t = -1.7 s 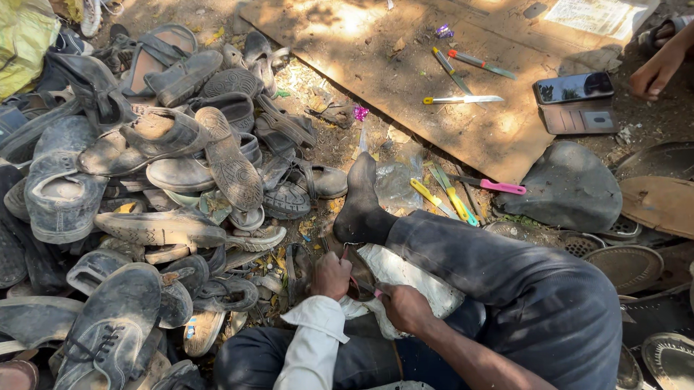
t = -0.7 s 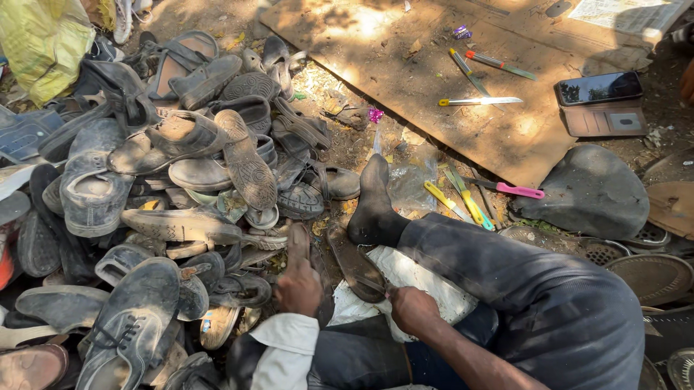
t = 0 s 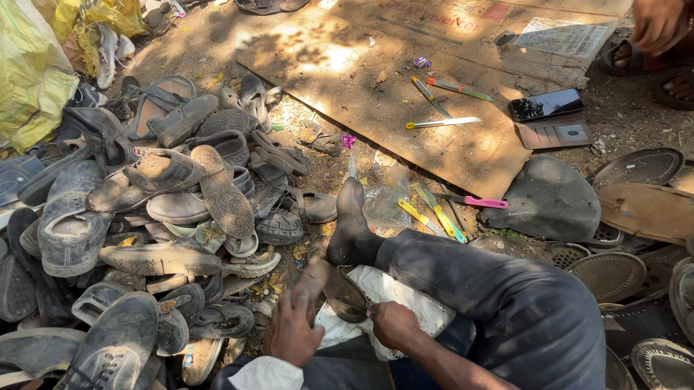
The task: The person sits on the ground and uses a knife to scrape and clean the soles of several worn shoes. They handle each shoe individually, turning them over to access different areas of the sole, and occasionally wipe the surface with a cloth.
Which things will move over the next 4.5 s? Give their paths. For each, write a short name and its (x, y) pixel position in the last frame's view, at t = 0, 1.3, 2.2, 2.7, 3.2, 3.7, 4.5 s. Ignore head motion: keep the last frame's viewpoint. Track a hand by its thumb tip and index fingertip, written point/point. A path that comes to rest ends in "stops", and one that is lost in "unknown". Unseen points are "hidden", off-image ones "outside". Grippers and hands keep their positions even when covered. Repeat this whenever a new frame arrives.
pink-handled knife: (359, 309) (376, 294) (400, 299) (391, 299) (383, 308) (383, 331) (378, 352)
dark brown shoe sole: (343, 292) (359, 311) hidden hidden hidden hidden hidden
dusty brown shoe upper: (310, 282) (219, 43) stops
beige shoe with red lining: (252, 263) (252, 263) (254, 264) (307, 301) (318, 297) (323, 302) (317, 289)
left hand: (317, 328)/(306, 293) (338, 306)/(346, 310) (272, 275)/(268, 259) (343, 300)/(330, 292) (297, 305)/(291, 301) (304, 313)/(296, 308) (325, 308)/(314, 310)
right hand: (372, 313)/(375, 316) (370, 312)/(367, 310) (395, 315)/(394, 313) (388, 315)/(388, 315) (386, 323)/(388, 321) (385, 345)/(388, 346) (386, 362)/(387, 363)

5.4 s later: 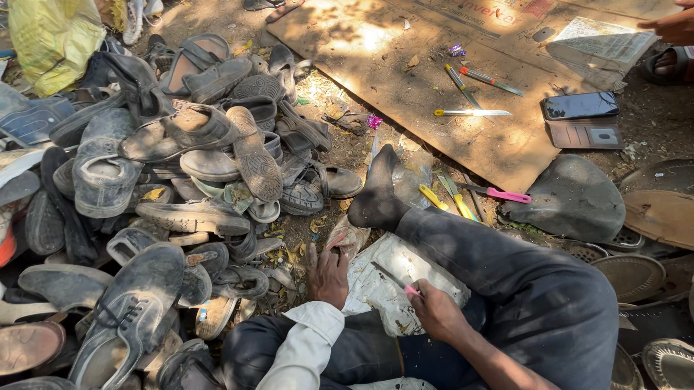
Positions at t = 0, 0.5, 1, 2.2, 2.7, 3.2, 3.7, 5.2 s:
pink-handled knife: (402, 285) (369, 262) (346, 255) (368, 278) (364, 283) (362, 279) (357, 276) hidden
left hand: (341, 266)/(342, 266) (342, 271)/(344, 267) (342, 268)/(346, 265) (348, 269)/(345, 270) (344, 274)/(342, 272) (346, 274)/(342, 273) (349, 272)/(345, 270) (364, 269)/(362, 273)
right hand: (410, 294)/(417, 298) (378, 269)/(381, 266) (361, 265)/(370, 274) (383, 298)/(384, 286) (381, 304)/(379, 287) (369, 288)/(373, 284) (363, 285)/(368, 282) (369, 284)/(375, 284)

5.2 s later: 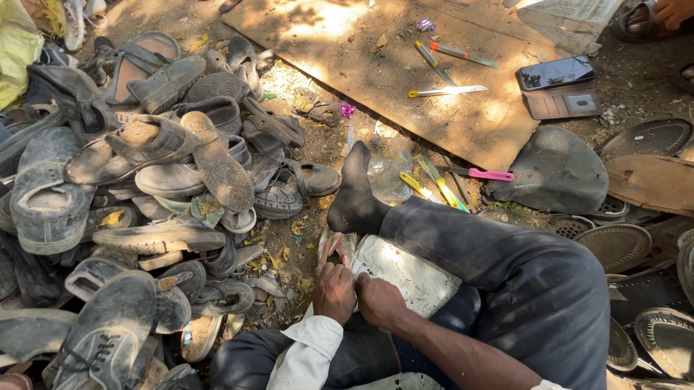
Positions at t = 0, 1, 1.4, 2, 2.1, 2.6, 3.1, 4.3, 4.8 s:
pink-handled knife: hidden (358, 290) (360, 290) (357, 308) (354, 294) (356, 302) (351, 288) (373, 273) (364, 281)
beige shoe with red lining: (336, 252) (336, 255) (338, 251) (346, 258) (348, 262) (351, 259) (355, 258) (327, 266) (322, 270)
left hand: (350, 274)/(349, 278) (353, 267)/(349, 274) (355, 260)/(358, 266) (353, 259)/(359, 261) (354, 256)/(360, 261) (348, 245)/(356, 247) (352, 248)/(359, 251) (356, 246)/(351, 250) (349, 247)/(344, 246)
right hand: (358, 288)/(364, 287) (359, 295)/(359, 312) (358, 292)/(357, 315) (355, 317)/(351, 338) (350, 297)/(343, 315) (346, 310)/(341, 329) (347, 289)/(340, 305) (370, 278)/(375, 294) (363, 291)/(365, 308)

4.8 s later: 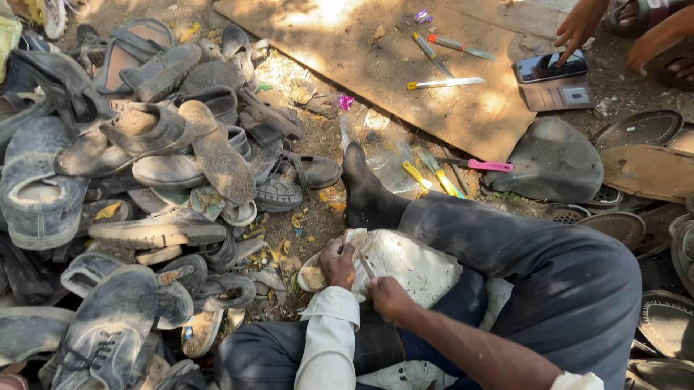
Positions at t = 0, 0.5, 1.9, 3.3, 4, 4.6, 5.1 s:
pink-handled knife: (370, 273) (349, 272) (368, 256) (360, 311) (393, 289) (389, 286) (386, 284)
beige shoe with red lining: (327, 263) (327, 252) (348, 231) (343, 246) (348, 239) stops
left hand: (354, 240)/(349, 238) (337, 238)/(337, 248) (358, 242)/(355, 236) (361, 282)/(335, 266) (371, 250)/(362, 267) (378, 257)/(380, 275) (372, 260)/(378, 273)
right hand: (369, 283)/(371, 300) (349, 271)/(350, 285) (370, 261)/(371, 275) (362, 320)/(362, 333) (396, 294)/(394, 307) (389, 295)/(384, 305) (384, 294)/(378, 311)

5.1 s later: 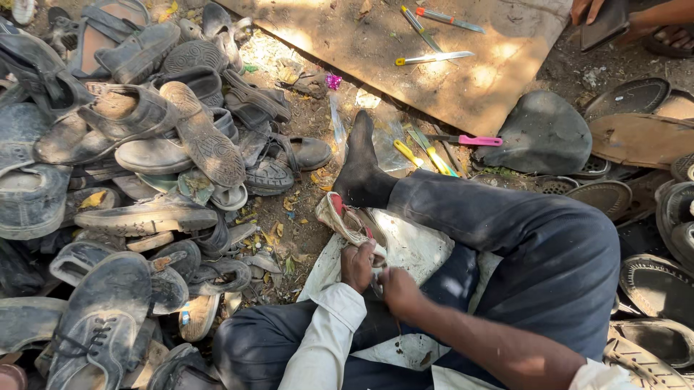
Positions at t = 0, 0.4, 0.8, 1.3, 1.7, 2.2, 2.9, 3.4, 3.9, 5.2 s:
pink-handled knife: (384, 266) (377, 269) (370, 276) (360, 281) (370, 230) (340, 220) (351, 240) (359, 257) (366, 264) (380, 246)
beige shoe with red lining: (347, 223) (347, 223) (344, 226) (323, 233) (334, 246) (323, 239) (322, 246) (314, 252) (315, 271) (326, 256)
left hand: (370, 242)/(376, 255) (367, 243)/(368, 258) (350, 243)/(357, 254) (338, 230)/(318, 216) (323, 221)/(325, 228) (332, 218)/(329, 230) (331, 224)/(329, 231) (329, 225)/(325, 235) (327, 240)/(322, 247) (357, 246)/(334, 223)
right hand: (382, 276)/(377, 293) (377, 278)/(373, 296) (371, 272)/(367, 288) (364, 294)/(366, 299) (375, 239)/(377, 240) (345, 230)/(344, 224) (360, 243)/(365, 250) (375, 260)/(367, 255) (396, 283)/(381, 269) (392, 253)/(386, 247)

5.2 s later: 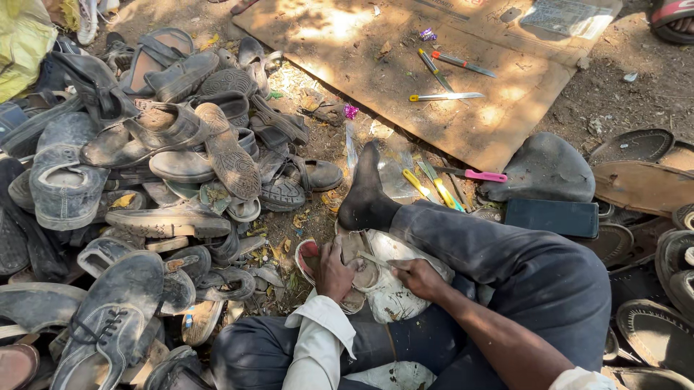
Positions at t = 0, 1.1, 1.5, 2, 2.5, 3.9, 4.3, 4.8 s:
pink-handled knife: (382, 263) (389, 254) (388, 250) (427, 256) (469, 262) (631, 272) (443, 256) (434, 270)
beige shoe with red lining: (329, 268) (237, 46) (224, 20) outside stops
dusty dark gray shoe: (281, 191) (281, 191) (281, 191) (281, 191) (281, 191) (281, 201) (273, 226) (341, 263)
left hand: (359, 261)/(339, 237) (278, 59)/(262, 48) (319, 265)/(319, 270) (280, 220)/(282, 225) (254, 200)/(259, 203) (287, 197)/(277, 212) (296, 239)/(268, 249) (331, 265)/(329, 248)
right hand: (392, 271)/(388, 265) (385, 265)/(392, 261) (383, 276)/(383, 272) (428, 251)/(430, 254) (456, 274)/(459, 280) (431, 249)/(427, 256) (423, 266)/(424, 276) (436, 278)/(436, 295)

